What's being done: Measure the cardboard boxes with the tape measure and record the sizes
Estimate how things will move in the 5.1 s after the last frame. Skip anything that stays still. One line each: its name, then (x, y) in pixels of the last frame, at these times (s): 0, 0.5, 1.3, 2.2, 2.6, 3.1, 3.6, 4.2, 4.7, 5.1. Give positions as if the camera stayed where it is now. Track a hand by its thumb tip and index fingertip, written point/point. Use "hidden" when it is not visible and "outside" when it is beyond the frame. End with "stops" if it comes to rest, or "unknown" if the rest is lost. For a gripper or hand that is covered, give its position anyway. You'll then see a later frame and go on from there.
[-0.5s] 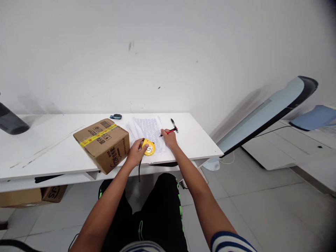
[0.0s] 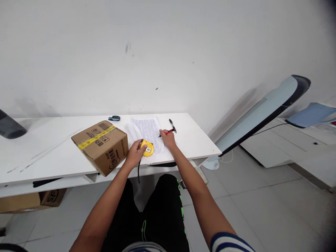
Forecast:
cardboard box with yellow tape: (101, 146) (101, 146) (101, 146) (101, 146) (101, 146) (101, 146) (101, 146) (101, 146) (104, 160) (103, 162)
yellow tape measure: (147, 148) (147, 149) (147, 149) (147, 149) (147, 150) (148, 151) (147, 152) (143, 169) (85, 141) (85, 143)
red pen: (168, 132) (169, 132) (169, 132) (160, 134) (147, 132) stops
left hand: (146, 145)/(143, 140) (146, 145)/(143, 140) (146, 146)/(144, 140) (146, 146)/(144, 140) (146, 148)/(144, 140) (149, 151)/(146, 141) (149, 154)/(145, 143) (143, 178)/(139, 168) (90, 155)/(72, 149) (88, 155)/(76, 145)
right hand: (161, 131)/(163, 137) (162, 130)/(164, 137) (163, 131)/(164, 137) (160, 132)/(160, 126) (160, 132)/(158, 128) (161, 131)/(159, 130) (157, 134)/(156, 132) (153, 166)/(132, 154) (78, 145)/(79, 134) (78, 151)/(80, 140)

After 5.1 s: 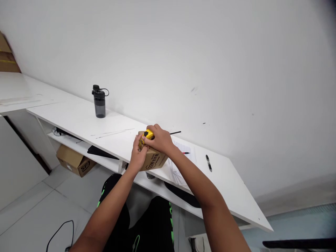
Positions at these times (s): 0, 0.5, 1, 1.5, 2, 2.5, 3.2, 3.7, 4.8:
cardboard box with yellow tape: (152, 153) (156, 149) (155, 149) (155, 149) (158, 150) (152, 156) (154, 156) (157, 152) (144, 156)
yellow tape measure: (149, 134) (175, 137) (174, 136) (176, 138) (170, 133) (153, 129) (153, 133) (185, 152) (160, 137)
left hand: (147, 143)/(142, 133) (146, 143)/(148, 139) (145, 144)/(147, 139) (145, 144)/(148, 140) (153, 147)/(139, 136) (147, 141)/(140, 135) (151, 143)/(147, 135) (151, 143)/(148, 135) (120, 151)/(123, 146)
right hand: (144, 137)/(146, 131) (171, 137)/(173, 133) (170, 137)/(173, 132) (173, 138)/(175, 134) (166, 135)/(170, 128) (148, 131)/(154, 125) (151, 136)/(148, 127) (185, 157)/(182, 144) (164, 137)/(164, 127)

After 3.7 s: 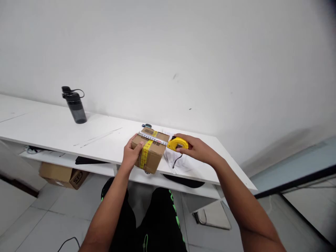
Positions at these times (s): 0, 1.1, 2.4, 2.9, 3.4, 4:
cardboard box with yellow tape: (150, 150) (138, 157) (151, 155) (150, 151) (150, 149) (149, 139)
yellow tape measure: (178, 144) (151, 134) (140, 138) (176, 141) (168, 134) (152, 167)
left hand: (142, 142)/(138, 135) (110, 158)/(114, 152) (139, 153)/(131, 140) (139, 153)/(133, 141) (141, 149)/(134, 138) (156, 183)/(142, 155)
right hand: (179, 149)/(173, 137) (154, 134)/(152, 123) (142, 142)/(134, 129) (179, 145)/(174, 134) (170, 139)/(165, 126) (154, 178)/(151, 162)

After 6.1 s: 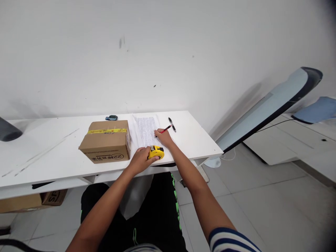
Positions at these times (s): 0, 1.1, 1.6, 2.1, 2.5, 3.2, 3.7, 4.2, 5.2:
cardboard box with yellow tape: (106, 141) (106, 141) (106, 141) (106, 141) (106, 141) (110, 150) (120, 149) (118, 144) (115, 147)
yellow tape measure: (156, 152) (156, 152) (155, 152) (155, 152) (156, 156) (112, 134) (87, 134) (134, 134) (90, 122)
red pen: (165, 130) (165, 131) (165, 130) (166, 130) (157, 134) (143, 140) stops
left hand: (158, 157)/(153, 154) (157, 157)/(152, 153) (157, 156)/(152, 153) (157, 156)/(152, 153) (159, 162)/(154, 155) (109, 157)/(99, 136) (93, 149)/(85, 140) (90, 149)/(85, 139) (103, 164)/(82, 156)
right hand: (155, 131)/(158, 136) (156, 132)/(160, 137) (157, 132)/(159, 137) (157, 131)/(159, 136) (157, 133)/(158, 126) (110, 140)/(110, 134) (84, 142)/(94, 130) (131, 142)/(139, 133) (83, 128)/(98, 119)

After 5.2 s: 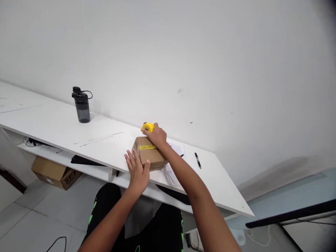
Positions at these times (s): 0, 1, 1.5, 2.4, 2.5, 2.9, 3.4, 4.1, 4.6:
cardboard box with yellow tape: (150, 153) (147, 158) (148, 155) (145, 158) (146, 158) (146, 155) (140, 151) (119, 154) (127, 157)
yellow tape measure: (148, 127) (145, 131) (169, 158) (152, 142) (148, 136) (145, 134) (158, 128) (120, 126) (115, 136)
left hand: (148, 160)/(135, 148) (140, 138)/(144, 135) (141, 139)/(144, 137) (141, 139)/(144, 137) (141, 139)/(144, 138) (137, 138)/(138, 135) (124, 143)/(126, 139) (100, 139)/(101, 140) (114, 142)/(114, 134)
right hand: (144, 130)/(153, 128) (141, 133)/(144, 127) (164, 160)/(168, 151) (149, 144)/(154, 135) (144, 139)/(150, 128) (143, 138)/(147, 124) (159, 125)/(159, 121) (117, 123)/(125, 120) (115, 141)/(108, 129)

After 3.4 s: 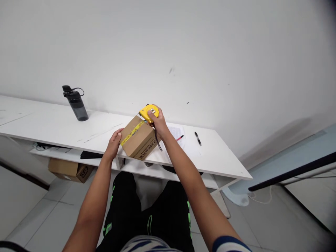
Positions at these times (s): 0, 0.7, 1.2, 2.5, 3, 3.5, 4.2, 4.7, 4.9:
cardboard box with yellow tape: (138, 139) (119, 144) (127, 146) (137, 141) (138, 137) (136, 134) stops
yellow tape measure: (149, 113) (114, 118) (110, 128) (139, 123) (146, 121) (172, 152) (170, 146) stops
red pen: (180, 138) (180, 138) (180, 138) (180, 138) (180, 138) (180, 138) (193, 140) stops
left hand: (121, 133)/(123, 130) (99, 134)/(100, 135) (111, 133)/(110, 127) (121, 130)/(123, 122) (128, 130)/(109, 121) (176, 154)/(172, 148) (175, 150)/(171, 148) stops
right hand: (149, 110)/(150, 106) (109, 115)/(118, 112) (111, 132)/(102, 123) (139, 128)/(135, 113) (144, 129)/(147, 114) (183, 141)/(172, 142) (188, 133)/(186, 137) (184, 136)/(186, 142) (184, 137)/(186, 142)

